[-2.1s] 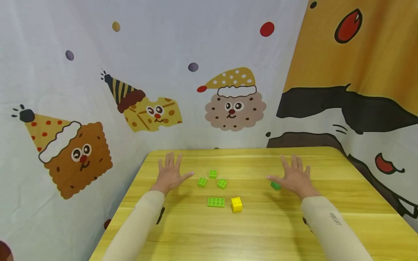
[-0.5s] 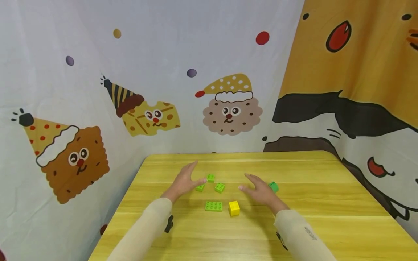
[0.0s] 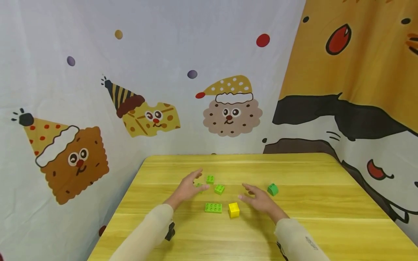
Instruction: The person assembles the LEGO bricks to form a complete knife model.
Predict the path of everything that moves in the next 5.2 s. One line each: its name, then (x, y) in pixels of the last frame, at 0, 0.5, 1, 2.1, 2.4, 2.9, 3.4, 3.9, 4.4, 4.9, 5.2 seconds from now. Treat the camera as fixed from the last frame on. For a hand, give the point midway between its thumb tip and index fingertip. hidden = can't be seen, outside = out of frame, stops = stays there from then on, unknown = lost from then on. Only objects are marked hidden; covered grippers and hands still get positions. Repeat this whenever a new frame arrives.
long lime green 2x4 plate: (214, 207) (214, 207) (214, 207) (214, 207) (213, 208) (213, 207) (212, 205) (214, 196) (221, 193) (228, 196) (230, 198)
left hand: (207, 178) (210, 185) (209, 192) (211, 206) (212, 209) (212, 209) (211, 207) (212, 198) (219, 195) (226, 199) (229, 202)
right hand: (242, 190) (240, 201) (236, 207) stops

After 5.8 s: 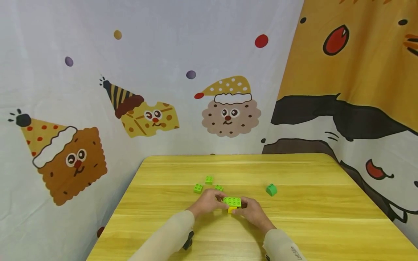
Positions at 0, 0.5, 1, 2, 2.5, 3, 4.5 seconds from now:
left hand: (231, 205) (231, 205) (229, 205) (229, 204) (224, 201) (207, 187) (199, 189)

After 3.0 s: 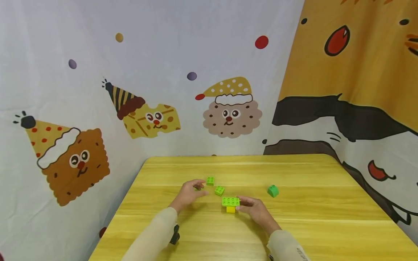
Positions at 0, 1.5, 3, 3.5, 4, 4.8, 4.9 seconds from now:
small lime green 2x2 brick: (198, 188) (199, 189) (204, 183) (208, 184) (214, 184) (226, 191) (227, 192)
left hand: (208, 188) (200, 190) (205, 187) (209, 185) (215, 187) (227, 193) (228, 194)

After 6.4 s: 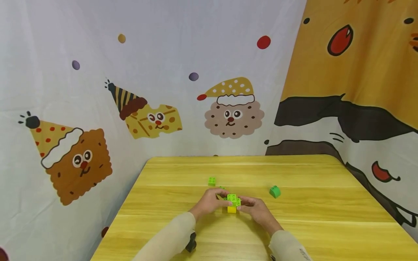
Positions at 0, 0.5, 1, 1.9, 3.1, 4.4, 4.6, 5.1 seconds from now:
left hand: (233, 200) (233, 201) (233, 201) (213, 184) (213, 180) (213, 180) (214, 180) (217, 180)

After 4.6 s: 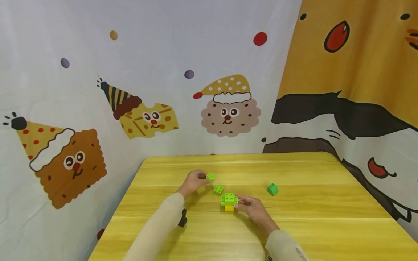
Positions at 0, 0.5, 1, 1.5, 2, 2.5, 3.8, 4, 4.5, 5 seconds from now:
small lime green 2x2 brick: (210, 177) (214, 177) (218, 179) (223, 183) (226, 189) (228, 192) stops
left hand: (211, 179) (215, 179) (220, 182) (225, 186) (228, 191) (230, 195) stops

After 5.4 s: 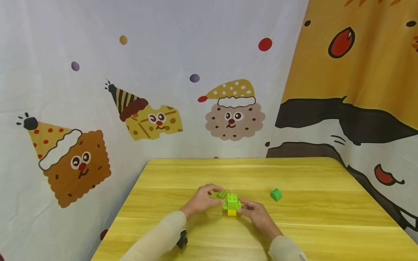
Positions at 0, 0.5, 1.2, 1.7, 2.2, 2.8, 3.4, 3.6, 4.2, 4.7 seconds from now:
small lime green 2x2 brick: (221, 194) (221, 194) (221, 194) (221, 194) (222, 192) (222, 192) (219, 191) (218, 190) (215, 185) (217, 180)
left hand: (225, 196) (218, 190) (219, 190) (222, 191) (223, 192) (223, 194) (221, 193) (219, 192) (216, 187) (218, 182)

